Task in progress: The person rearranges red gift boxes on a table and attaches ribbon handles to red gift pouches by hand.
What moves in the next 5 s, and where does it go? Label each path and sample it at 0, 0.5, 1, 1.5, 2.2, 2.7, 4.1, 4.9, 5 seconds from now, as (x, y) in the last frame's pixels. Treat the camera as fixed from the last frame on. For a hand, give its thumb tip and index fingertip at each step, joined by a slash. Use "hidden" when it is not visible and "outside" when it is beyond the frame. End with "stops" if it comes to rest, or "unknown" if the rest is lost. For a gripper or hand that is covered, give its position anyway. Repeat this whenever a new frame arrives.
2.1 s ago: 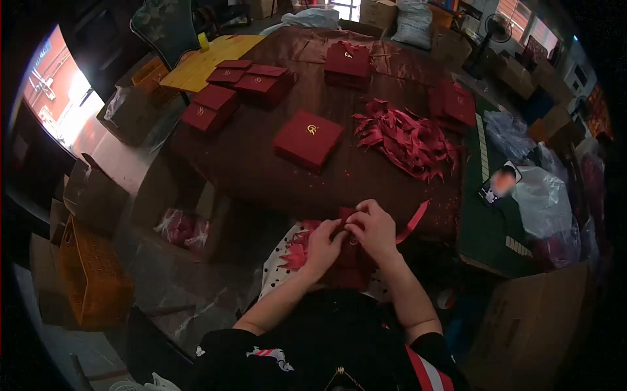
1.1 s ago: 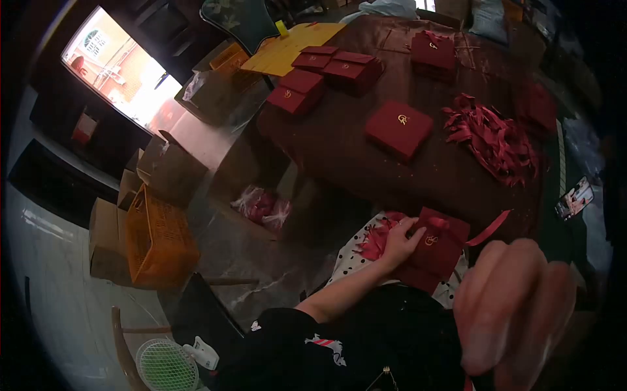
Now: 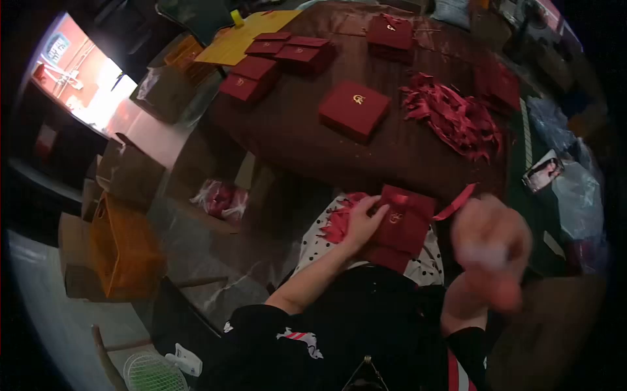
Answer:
red gift pouch with gold logo: (403, 220) (405, 201) (414, 183) (416, 177) (430, 178) (430, 176) (436, 166) (432, 171) (432, 173)
red satin ribbon: (439, 216) (466, 198) (468, 203) (430, 161) (442, 165) (474, 157) (429, 148) (421, 148) (419, 152)
left hand: (387, 207)/(383, 197) (393, 192)/(392, 177) (408, 165)/(412, 156) (380, 152)/(383, 150) (416, 193)/(411, 173) (417, 184)/(402, 158) (405, 181)/(406, 167) (402, 169)/(404, 166) (395, 168)/(395, 167)
right hand: (447, 261)/(450, 235) (406, 188)/(410, 183) (421, 165)/(422, 162) (416, 179)/(424, 156) (463, 176)/(473, 187) (479, 161)/(475, 152) (410, 174)/(413, 170) (415, 174)/(422, 160) (419, 170)/(433, 154)

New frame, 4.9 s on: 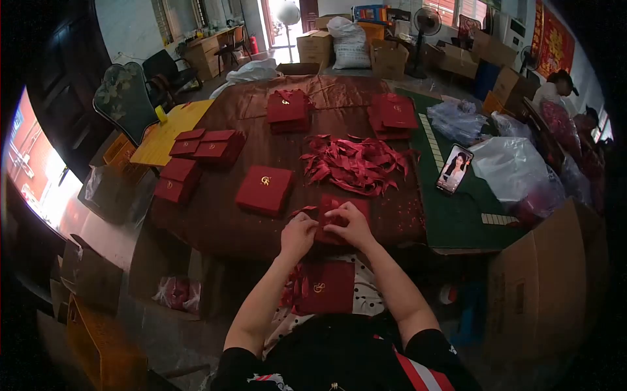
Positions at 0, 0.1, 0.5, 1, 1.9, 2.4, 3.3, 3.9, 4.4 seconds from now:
red gift pouch with gold logo: (341, 220) (341, 222) (341, 220) (340, 231) (327, 230) (322, 230) (342, 231) stops
red satin ribbon: (312, 209) (310, 213) (324, 212) (309, 214) (281, 218) (277, 219) (285, 225) (281, 223) hidden
red satin ribbon: hidden hidden hidden (355, 186) (339, 170) (322, 200) (356, 212) (325, 221) (324, 217)
left hand: (315, 228)/(316, 225) (308, 229)/(309, 228) (311, 251)/(307, 218) (309, 227)/(315, 215) (319, 231)/(299, 215) (315, 229)/(299, 215) (322, 229)/(318, 216) (317, 227)/(317, 217) (319, 220)/(318, 219)
right hand: (327, 228)/(329, 215) (328, 224)/(337, 206) (338, 211)/(343, 205) (354, 187)/(357, 181) (341, 151)/(338, 149) (317, 217)/(319, 213) (318, 221)/(320, 217) (325, 222)/(328, 220) (329, 221)/(332, 213)

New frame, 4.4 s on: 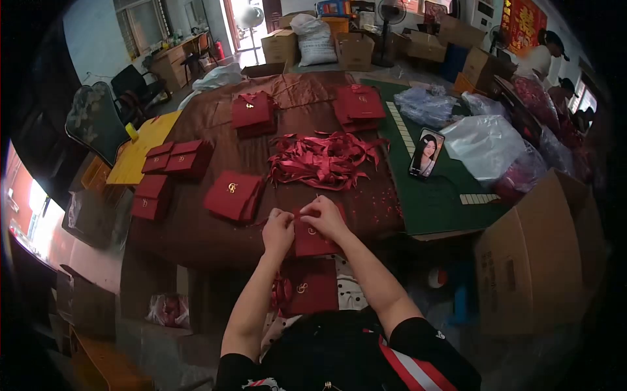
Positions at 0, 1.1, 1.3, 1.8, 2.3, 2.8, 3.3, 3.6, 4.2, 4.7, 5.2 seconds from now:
red gift pouch with gold logo: (316, 232) (306, 234) (306, 235) (295, 218) (302, 220) (306, 216) (315, 216) (321, 211) (311, 220) (304, 225) (302, 244)
red satin ribbon: hidden (260, 225) hidden hidden hidden hidden hidden hidden hidden (263, 211) (265, 217)
red satin ribbon: (297, 217) (281, 225) (283, 225) (254, 220) (276, 215) (282, 214) (299, 212) (301, 211) (279, 214) (285, 227) (255, 245)
left hand: (292, 221)/(291, 220) (313, 249)/(308, 232) (313, 250)/(307, 233) (305, 236)/(293, 221) (302, 244)/(283, 229) (297, 239)/(288, 230) (295, 241)/(290, 229) (290, 241)/(291, 228) (293, 229)/(294, 227) (253, 255)/(249, 242) (300, 267)/(311, 252)
right hand: (303, 220)/(305, 212) (323, 193)/(331, 194) (309, 199)/(319, 197) (302, 226)/(301, 221) (303, 231)/(304, 226) (301, 230)/(302, 227) (296, 235)/(298, 232) (298, 232)/(298, 224) (301, 231)/(306, 220) (313, 217)/(316, 212) (315, 224)/(317, 222)

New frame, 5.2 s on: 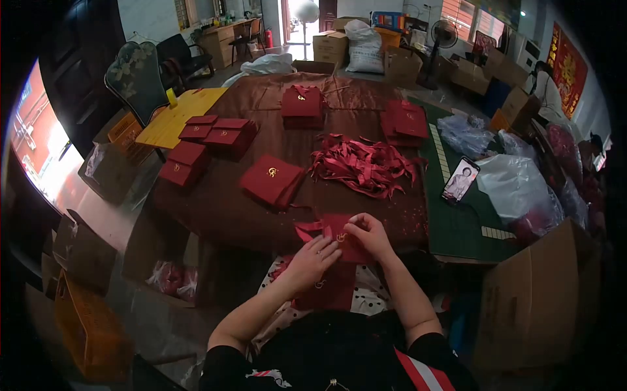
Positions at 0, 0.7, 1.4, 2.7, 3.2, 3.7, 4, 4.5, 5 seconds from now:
red gift pouch with gold logo: (347, 239) (338, 284) stops
red gift pouch with gold logo: (270, 178) (270, 178) (310, 235) (311, 213) (275, 233) (278, 243) (314, 242) (324, 236) (326, 238)
red satin ribbon: (310, 229) (309, 274) stops
red satin ribbon: hidden hidden hidden (357, 191) (348, 194) (342, 200) (343, 247) (330, 276) (330, 277)
left hand: (326, 262)/(340, 250) (276, 221)/(279, 197) (334, 259)/(333, 247) (294, 215)/(285, 209) (255, 236)/(249, 230) (259, 244)/(247, 235) (296, 235)/(288, 222) (321, 227)/(314, 217) (319, 232)/(316, 221)
right hand: (349, 225)/(350, 223) (324, 179)/(323, 173) (332, 194)/(331, 191) (353, 210)/(352, 207) (317, 214)/(315, 205) (306, 232)/(305, 223) (346, 227)/(350, 223) (328, 219)/(331, 216) (327, 225)/(327, 222)

